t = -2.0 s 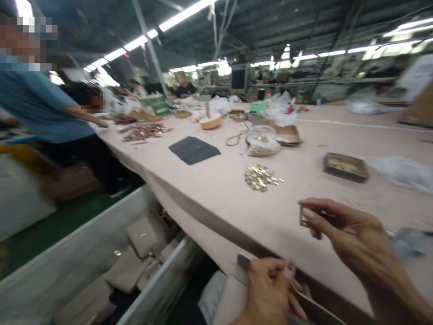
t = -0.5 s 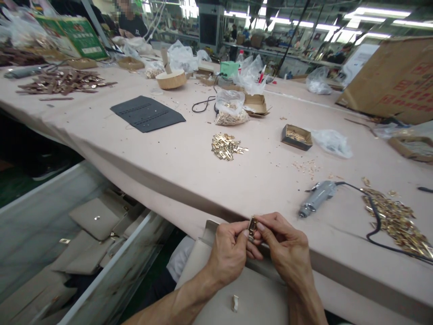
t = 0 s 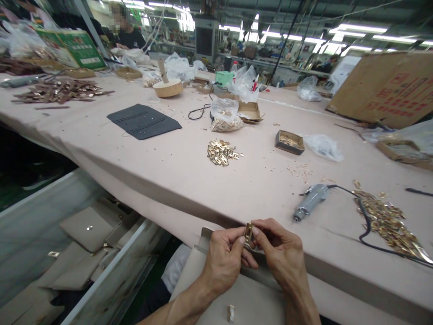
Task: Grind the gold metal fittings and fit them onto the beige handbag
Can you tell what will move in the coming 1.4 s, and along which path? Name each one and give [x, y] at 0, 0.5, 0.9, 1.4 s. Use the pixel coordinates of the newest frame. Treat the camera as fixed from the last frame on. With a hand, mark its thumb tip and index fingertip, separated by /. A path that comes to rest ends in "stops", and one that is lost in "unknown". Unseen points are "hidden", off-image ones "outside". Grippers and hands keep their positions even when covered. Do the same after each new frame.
beige handbag: [233, 298] [225, 299] [226, 302] [220, 296]
left hand: [250, 236]/[258, 232] [253, 247]/[256, 232] stops

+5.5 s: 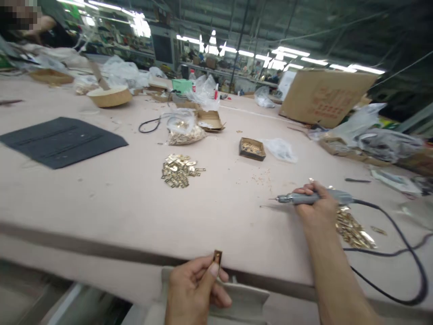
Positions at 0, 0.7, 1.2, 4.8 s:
beige handbag: [233, 307] outside outside hidden
gray electric rotary tool: [315, 198] [299, 276] [292, 278] [316, 195]
gold metal fitting: [217, 259] [216, 269] [215, 270] hidden
left hand: [224, 260]/[227, 278] [220, 271]/[226, 290] [217, 272]/[225, 291] unknown
right hand: [312, 185]/[320, 188] [270, 244]/[276, 252] [247, 249]/[253, 248] [314, 181]/[319, 187]

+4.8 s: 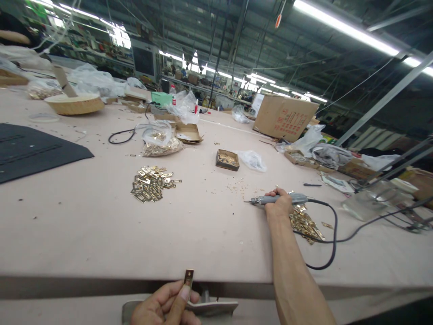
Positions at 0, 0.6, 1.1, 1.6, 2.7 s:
gray electric rotary tool: [279, 200] [279, 200] [285, 198] [260, 273] [194, 288]
gold metal fitting: hidden hidden [188, 281] [185, 287] [180, 291]
right hand: [277, 187]/[281, 192] [277, 185]/[281, 192] [281, 188]/[286, 191] [243, 252]/[253, 246] [152, 299]/[161, 288]

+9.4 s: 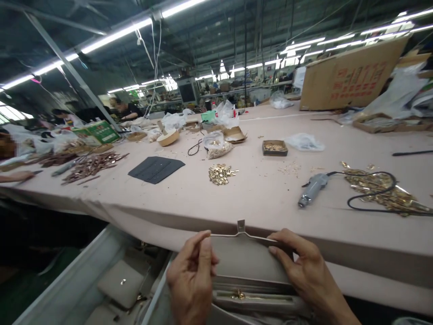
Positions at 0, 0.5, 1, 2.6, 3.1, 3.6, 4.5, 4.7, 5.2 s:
beige handbag: [247, 284] [254, 281] [246, 277] hidden hidden [272, 248] [260, 266] [258, 269] [255, 275]
gold metal fitting: hidden hidden hidden [417, 196] [381, 215] [381, 223] [276, 212] [269, 218] [256, 230]
left hand: [208, 240]/[207, 234] [253, 234]/[247, 229] [204, 232]/[203, 228] unknown
right hand: [273, 247]/[269, 245] [275, 244]/[270, 245] [272, 241]/[269, 242] [418, 197]/[414, 192] [387, 212]/[386, 209] [380, 224]/[382, 216] [278, 215]/[276, 212] [269, 216]/[267, 211] [254, 221]/[256, 223]

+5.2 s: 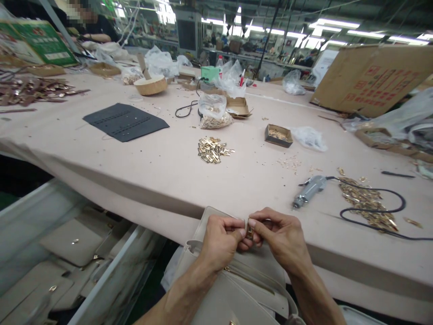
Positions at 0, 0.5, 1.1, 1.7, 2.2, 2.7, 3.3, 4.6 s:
beige handbag: [238, 284] [237, 283] [233, 285] [242, 281] [240, 280] [241, 282] [237, 266] [231, 238]
gold metal fitting: [250, 232] [248, 232] [247, 232] [254, 219] [252, 219] [250, 221] [242, 218] [230, 205]
left hand: [251, 232]/[258, 231] [252, 232]/[258, 233] [251, 226]/[243, 222] [260, 218]/[264, 220] [260, 218]/[263, 224] [256, 219]/[256, 221] [246, 213]/[245, 217] [235, 199]/[232, 207]
right hand: [251, 222]/[250, 222] [247, 223]/[248, 223] [260, 241]/[246, 229] [259, 217]/[253, 216] [254, 209]/[252, 216] [252, 207]/[250, 213] [238, 206]/[241, 211] [225, 175]/[223, 171]

